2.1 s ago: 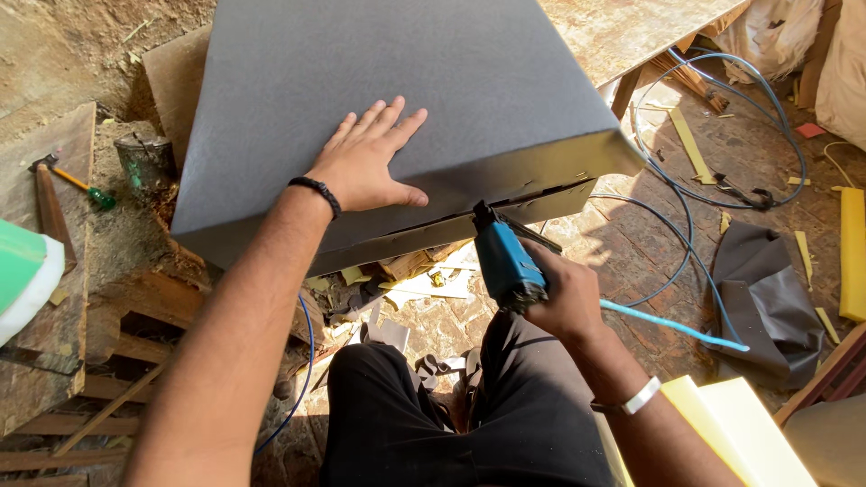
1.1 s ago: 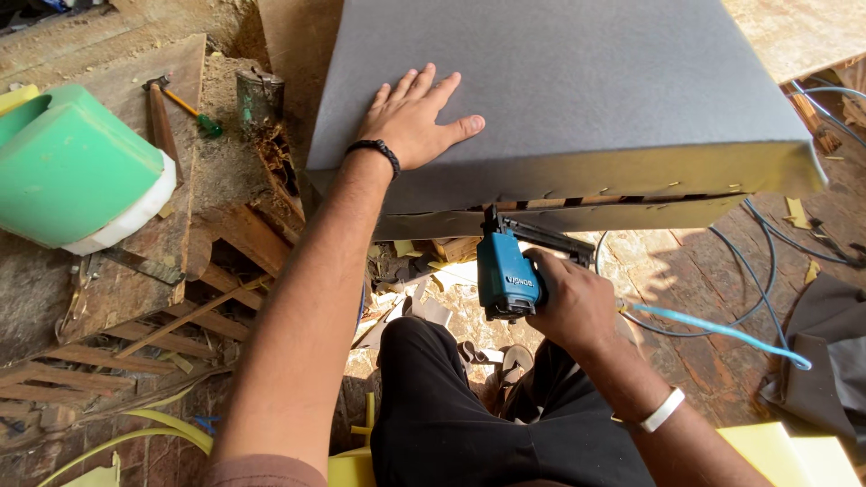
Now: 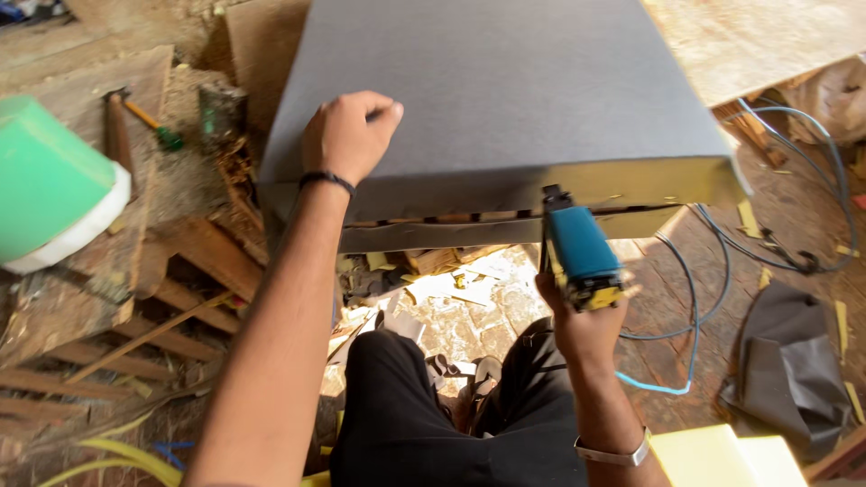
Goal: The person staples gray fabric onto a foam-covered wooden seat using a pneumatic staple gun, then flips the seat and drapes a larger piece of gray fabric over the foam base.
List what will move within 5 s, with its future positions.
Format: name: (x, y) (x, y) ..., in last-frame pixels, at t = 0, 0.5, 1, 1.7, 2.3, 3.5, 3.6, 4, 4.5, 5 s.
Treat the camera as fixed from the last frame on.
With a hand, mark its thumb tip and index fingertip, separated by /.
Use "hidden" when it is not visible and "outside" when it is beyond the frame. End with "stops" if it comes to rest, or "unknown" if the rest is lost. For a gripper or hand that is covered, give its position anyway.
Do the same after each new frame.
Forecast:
blue pneumatic staple gun: (579, 250) (740, 290) (671, 288) (556, 327) (577, 311) (491, 54) (472, 57) (469, 68) stops
gray upholstered wooden seat panel: (487, 88) (483, 79) (456, 119) (447, 136) (447, 136) (451, 59) (448, 43) (462, 18) (423, 73) (477, 54)
left hand: (392, 116)/(386, 115) (715, 194)/(721, 170) (524, 269)/(505, 255) (497, 233)/(540, 183) (486, 198)/(508, 140) (533, 203)/(540, 195) (536, 205)/(542, 197) (527, 243)/(531, 228) unknown
right hand: (540, 278)/(554, 272) (691, 290)/(697, 266) (626, 300)/(622, 285) (543, 335)/(515, 311) (560, 320)/(524, 298) (474, 122)/(456, 37) (451, 118)/(433, 40) (593, 92)/(580, 109) outside (611, 5)/(593, 22)

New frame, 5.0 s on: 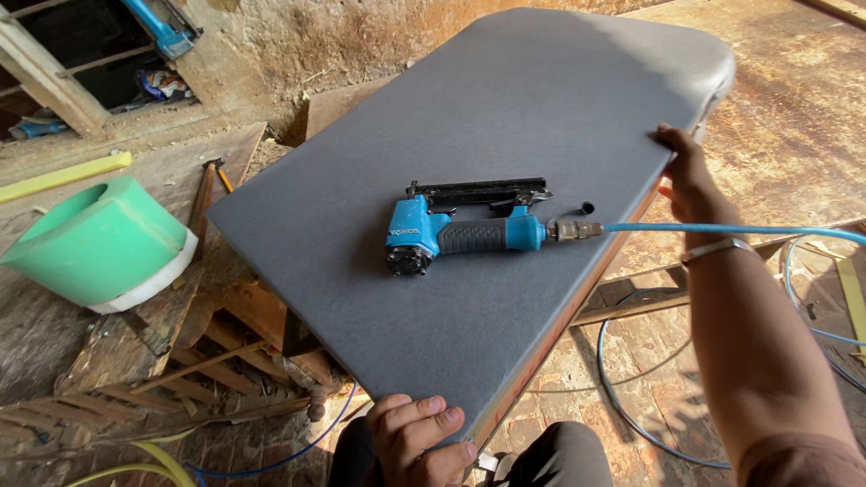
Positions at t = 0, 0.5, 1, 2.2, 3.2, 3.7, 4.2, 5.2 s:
blue pneumatic staple gun: (460, 230) (460, 230) (460, 230) (460, 230) (435, 183) (667, 213) (740, 348) (562, 354)
gray upholstered wooden seat panel: (480, 203) (444, 208) (497, 185) (532, 204) stops
left hand: (459, 474)/(462, 446) (438, 444)/(442, 441) (312, 343)/(330, 309) (436, 283)/(422, 241) (529, 264)/(493, 200) (544, 297)/(518, 213) (535, 299)/(520, 214) (437, 316)/(460, 233)

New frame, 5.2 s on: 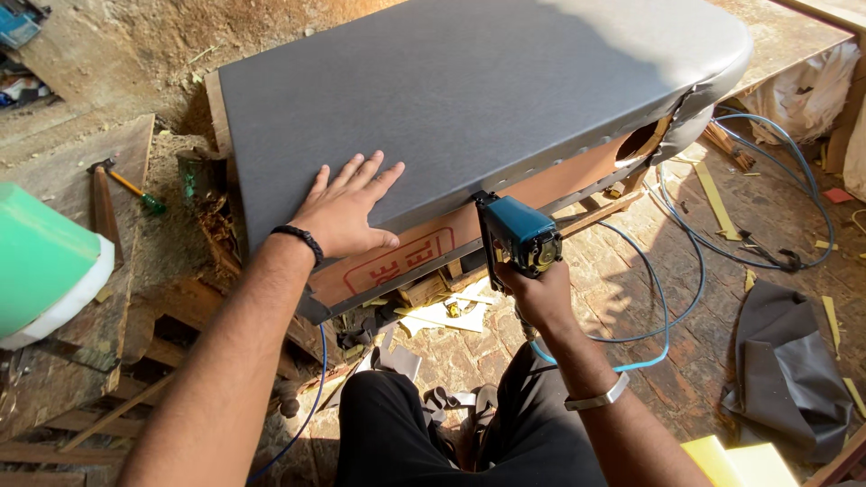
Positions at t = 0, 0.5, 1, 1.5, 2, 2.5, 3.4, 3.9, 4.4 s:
blue pneumatic staple gun: (517, 241) (426, 275) (353, 312) (457, 266) (507, 242) (570, 226) (623, 302) (690, 352) (649, 321)
left hand: (401, 244)/(404, 164) (372, 165)/(386, 159) (352, 146)/(382, 152) (356, 148)/(382, 155) (411, 181)/(394, 147) (469, 155)/(449, 119) (461, 141)/(443, 114) (459, 153)/(438, 122) (468, 127)/(446, 94)
right hand: (502, 269)/(502, 256) (427, 303)/(440, 302) (395, 339)/(388, 293) (461, 288)/(472, 285) (499, 268)/(505, 264) (548, 257)/(552, 231) (587, 327)/(587, 317) (628, 364)/(628, 364) (609, 355)/(615, 354)

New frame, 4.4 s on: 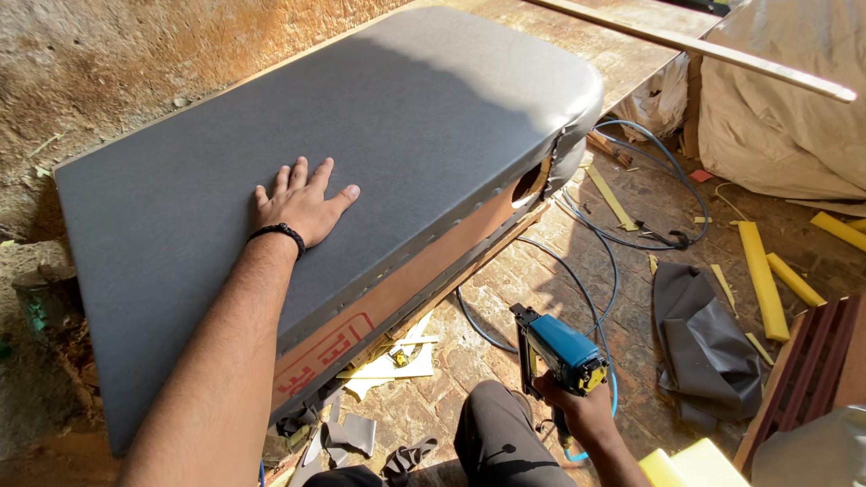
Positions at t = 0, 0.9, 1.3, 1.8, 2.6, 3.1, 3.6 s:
blue pneumatic staple gun: (560, 354) (626, 132) (571, 55) (523, 78) outside outside hidden
gray upholstered wooden seat panel: (332, 196) (332, 196) (332, 196) (332, 196) (332, 196) (332, 196) (295, 174)
left hand: (354, 190)/(327, 158) (332, 177)/(307, 154) (321, 189)/(280, 176) (335, 199)/(293, 190) (277, 166)/(230, 162) (274, 194)/(232, 190) (297, 270)/(237, 344)
right hand: (540, 383)/(545, 378) (623, 188)/(638, 187) (569, 108)/(569, 81) (503, 105)/(505, 98) (298, 149)/(287, 124) (281, 123)/(266, 101) (230, 116)/(253, 111)

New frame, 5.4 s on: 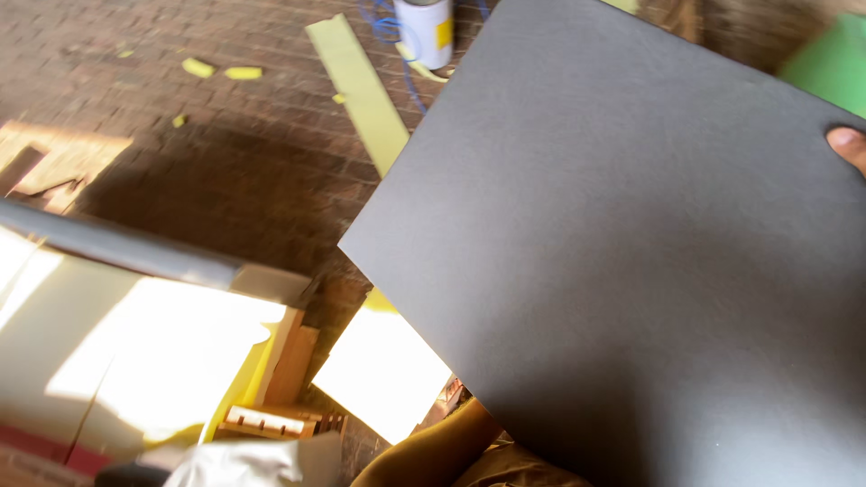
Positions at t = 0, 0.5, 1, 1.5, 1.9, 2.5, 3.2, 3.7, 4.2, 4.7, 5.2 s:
gray upholstered wooden seat panel: (636, 257) (478, 224) (461, 212) (430, 211) (437, 253) (449, 362) (420, 417) (422, 403) (460, 381) (449, 397) (434, 380)
left hand: (530, 314)/(574, 333) (423, 316)/(462, 308) (422, 356)/(454, 340) (405, 344)/(434, 325) (416, 370)/(443, 353) outside outside outside outside outside outside
right hand: (793, 118)/(795, 113) (481, 54)/(509, 59) (401, 85)/(413, 63) (360, 97)/(375, 80) (364, 143)/(381, 125) (392, 256)/(404, 240) (406, 304)/(419, 293) (433, 309)/(448, 301) (438, 316)/(453, 301) (403, 352)/(414, 331) (376, 363)/(377, 357)

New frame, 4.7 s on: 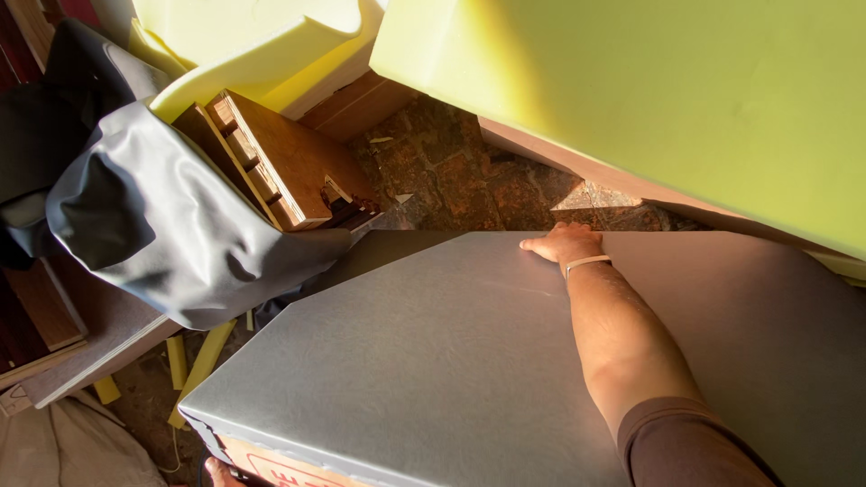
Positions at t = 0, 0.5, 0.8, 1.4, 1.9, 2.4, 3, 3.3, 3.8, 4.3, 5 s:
gray upholstered wooden seat panel: (521, 372) (526, 337) (508, 343) (499, 354) (847, 356) (847, 356) (847, 356) (847, 356) (847, 356) (847, 356) hidden
long folded yellow foam sheet: (649, 95) (649, 95) (649, 95) outside outside (442, 385) stops
wooden seat frame with yellow foam padding: (609, 183) (609, 183) (609, 183) (609, 183) (609, 183) (609, 183) (609, 183) (754, 140) (733, 158) outside hidden
left hand: (225, 424)/(230, 420) (275, 376)/(266, 374) (317, 358)/(270, 346) (603, 329)/(587, 309) (601, 227)/(586, 202) (366, 448)/(380, 459) (705, 324)/(685, 312) (777, 179)/(738, 151) (731, 142)/(681, 151) outside unknown
right hand: (520, 244)/(557, 228) (484, 259)/(490, 242) (662, 319)/(670, 300) outside outside outside outside outside outside unknown

